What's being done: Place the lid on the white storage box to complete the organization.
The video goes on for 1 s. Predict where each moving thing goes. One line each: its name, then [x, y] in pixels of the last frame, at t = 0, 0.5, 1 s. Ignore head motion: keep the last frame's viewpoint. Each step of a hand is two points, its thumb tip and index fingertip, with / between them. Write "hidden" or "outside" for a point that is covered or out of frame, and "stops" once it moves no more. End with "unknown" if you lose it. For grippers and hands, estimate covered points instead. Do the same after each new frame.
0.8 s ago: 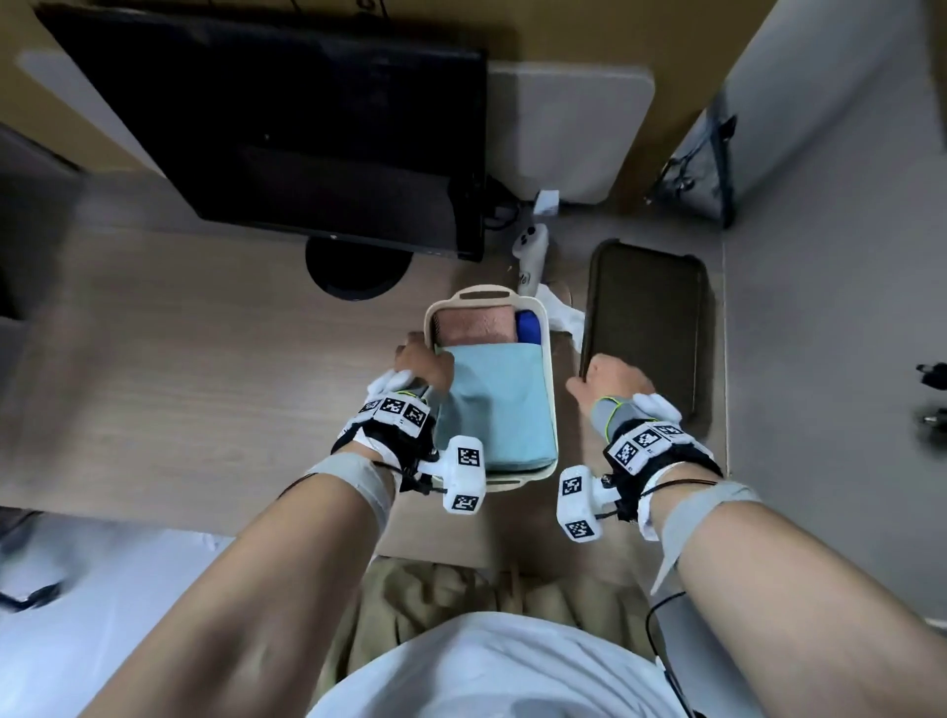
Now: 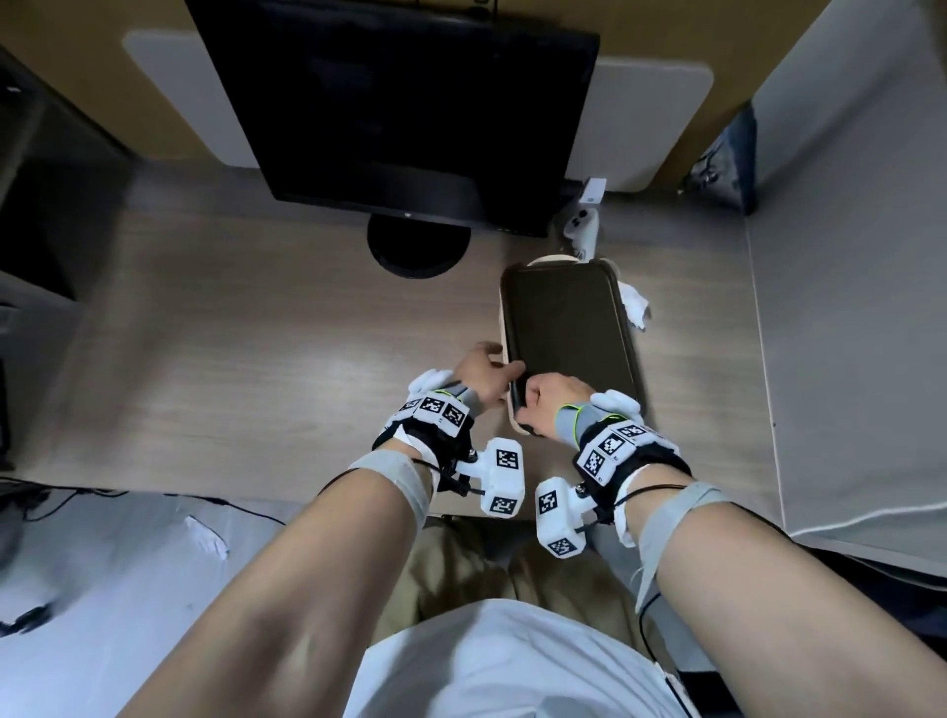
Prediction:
dark translucent lid: [570, 338] [565, 349] [709, 381]
white storage box: [562, 349] [566, 350] [709, 384]
left hand: [521, 362]/[504, 353] [510, 373]/[507, 345] [647, 399]/[637, 371]
right hand: [522, 413]/[535, 412] [624, 382]/[634, 349] [716, 382]/[720, 359]

